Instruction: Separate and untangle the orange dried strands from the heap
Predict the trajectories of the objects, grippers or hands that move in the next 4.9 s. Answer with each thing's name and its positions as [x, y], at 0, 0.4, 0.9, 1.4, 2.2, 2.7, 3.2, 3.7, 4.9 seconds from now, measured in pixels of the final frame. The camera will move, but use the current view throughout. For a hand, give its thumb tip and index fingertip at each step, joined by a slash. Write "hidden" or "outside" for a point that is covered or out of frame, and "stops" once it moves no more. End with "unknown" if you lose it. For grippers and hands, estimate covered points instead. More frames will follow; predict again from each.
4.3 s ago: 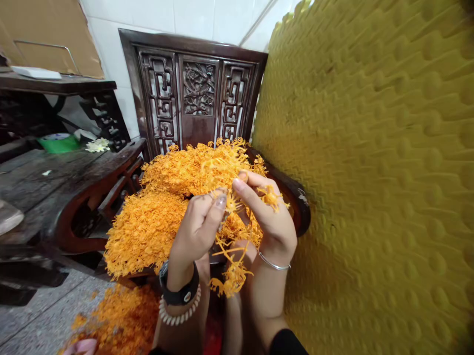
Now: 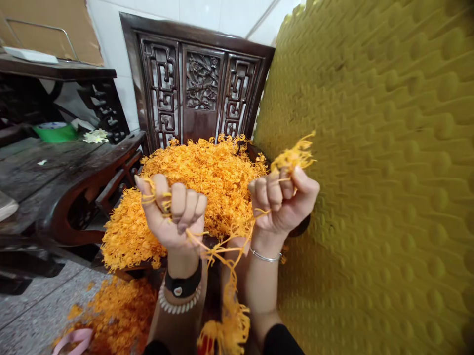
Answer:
orange branched strand bunch: [236, 237] [238, 227] [239, 225] [234, 215] [230, 215] [230, 210] [228, 215] [223, 210] [209, 218]
left hand: [140, 177]/[171, 210] [193, 178]/[215, 176] [213, 188]/[230, 199] [225, 184]/[221, 205] [217, 177]/[225, 198] [229, 186]/[216, 207] [206, 177]/[207, 202] [216, 173]/[225, 184] [199, 180]/[197, 186]
right hand: [297, 162]/[288, 199] [270, 177]/[283, 206] [250, 188]/[272, 211] [228, 186]/[238, 198] [238, 192]/[253, 211] [226, 204]/[251, 215] unknown

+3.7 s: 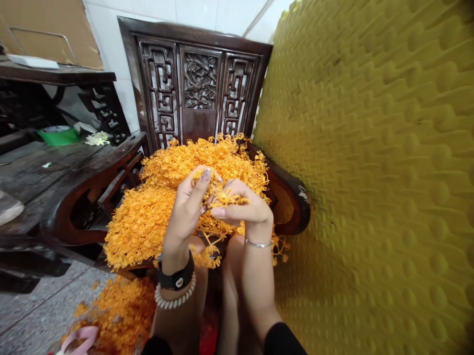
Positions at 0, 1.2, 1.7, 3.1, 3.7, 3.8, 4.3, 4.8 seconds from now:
orange branched strand bunch: [218, 207] [204, 215] [206, 218] [236, 193] [227, 199] [226, 199] [222, 199] [211, 195]
left hand: [210, 171]/[221, 182] [194, 178]/[193, 185] [208, 204]/[197, 217] [234, 188]/[234, 177] [234, 180]/[235, 187] [230, 179]/[227, 196] [204, 168]/[206, 187] [208, 177]/[205, 185]
right hand: [213, 218]/[236, 220] [201, 202]/[222, 216] [201, 192]/[223, 213] [248, 167]/[249, 168] [226, 160]/[212, 171] [232, 156]/[219, 167] [224, 178]/[227, 195] [211, 184]/[228, 195]

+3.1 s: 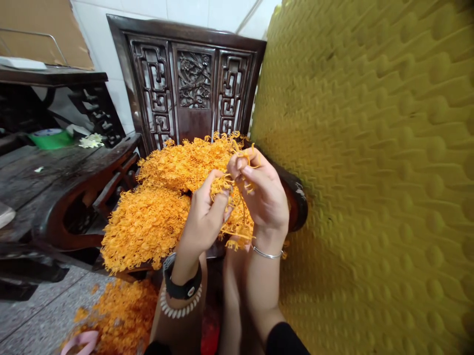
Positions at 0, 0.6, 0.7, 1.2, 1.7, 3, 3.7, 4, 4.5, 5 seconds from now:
orange branched strand bunch: [231, 192] [222, 198] [221, 198] [217, 199] [206, 195] [216, 227] [237, 188] [240, 191] [258, 190] [260, 195]
left hand: [229, 187]/[229, 176] [229, 178]/[230, 186] [225, 178]/[223, 195] [198, 167]/[201, 186] [203, 176]/[200, 184] [166, 174]/[168, 184] [143, 188]/[141, 189] [158, 198]/[149, 194] [183, 195]/[188, 181] [212, 186]/[211, 178]
right hand: [242, 165]/[243, 166] [220, 158]/[206, 170] [226, 155]/[213, 166] [218, 178]/[223, 195] [205, 184]/[223, 194] [220, 155]/[219, 179] [268, 139]/[260, 158] [276, 138]/[266, 158] [315, 149]/[305, 167] [329, 145]/[307, 171]

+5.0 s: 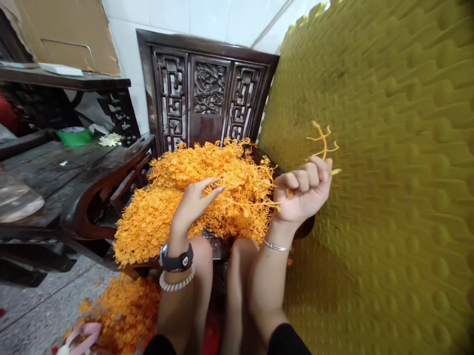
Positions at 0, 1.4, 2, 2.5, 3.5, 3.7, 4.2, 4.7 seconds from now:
orange branched strand bunch: [270, 200] [230, 217] [232, 215] [219, 212] [224, 217] [229, 221] [232, 204] [235, 204]
left hand: [224, 189]/[222, 181] [225, 190]/[227, 190] [232, 227]/[226, 176] [217, 180]/[218, 174] [207, 170]/[208, 197] [192, 163]/[194, 192] [201, 164]/[214, 171] [220, 171]/[222, 191]
right hand: [339, 158]/[317, 180] [244, 193]/[228, 205] [233, 200]/[235, 203] [218, 197]/[222, 200] [216, 196]/[226, 205] [235, 186]/[242, 199] [251, 166]/[237, 171] [241, 170]/[234, 165]

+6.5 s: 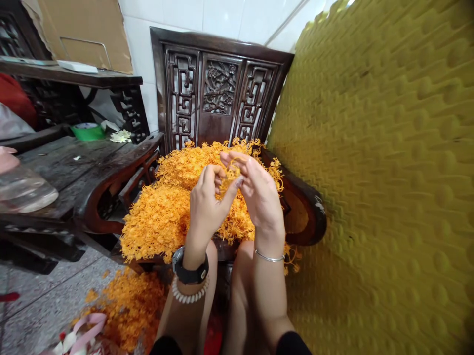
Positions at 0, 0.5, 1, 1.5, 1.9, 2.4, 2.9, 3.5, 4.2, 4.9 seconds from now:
orange branched strand bunch: [231, 192] [240, 206] [237, 205] [246, 210] [245, 214] [231, 212] [245, 214] [243, 211] [280, 209] [261, 202]
left hand: [241, 182]/[228, 179] [234, 178]/[230, 194] [241, 191]/[230, 181] [235, 181]/[229, 206] [230, 180]/[222, 207] [195, 172]/[205, 198] [218, 174]/[222, 184] [236, 181]/[233, 201] [218, 171]/[228, 195] [256, 191]/[248, 205]
right hand: [247, 162]/[230, 156] [238, 173]/[241, 163] [230, 183]/[238, 191] [238, 179]/[246, 202] [243, 183]/[253, 209] [245, 174]/[248, 202] [259, 172]/[251, 192] [235, 184]/[242, 198] [308, 154]/[294, 186] [268, 163]/[248, 179]

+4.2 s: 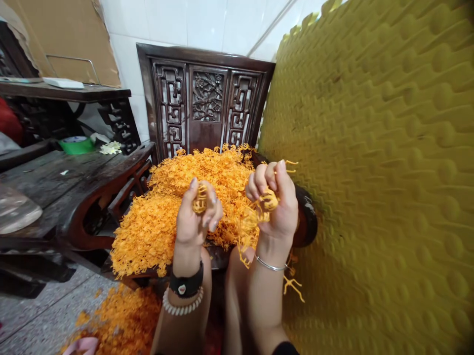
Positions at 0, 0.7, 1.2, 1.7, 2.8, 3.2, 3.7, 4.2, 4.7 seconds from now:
orange branched strand bunch: [261, 212] [242, 207] [228, 206] [222, 219] [230, 196] [234, 192] [237, 207] [249, 190] [254, 181]
left hand: [199, 178]/[211, 202] [238, 196]/[231, 210] [217, 194]/[217, 213] [194, 198]/[186, 225] [220, 194]/[227, 198] [223, 189]/[228, 206] [180, 180]/[188, 203] [213, 190]/[226, 201] [218, 199]/[222, 213]
right hand: [282, 157]/[273, 189] [245, 168]/[228, 185] [226, 192]/[235, 211] [214, 186]/[222, 219] [241, 164]/[240, 185] [236, 163]/[234, 185] [268, 155]/[257, 178] [260, 160]/[245, 176] [271, 161]/[255, 165]

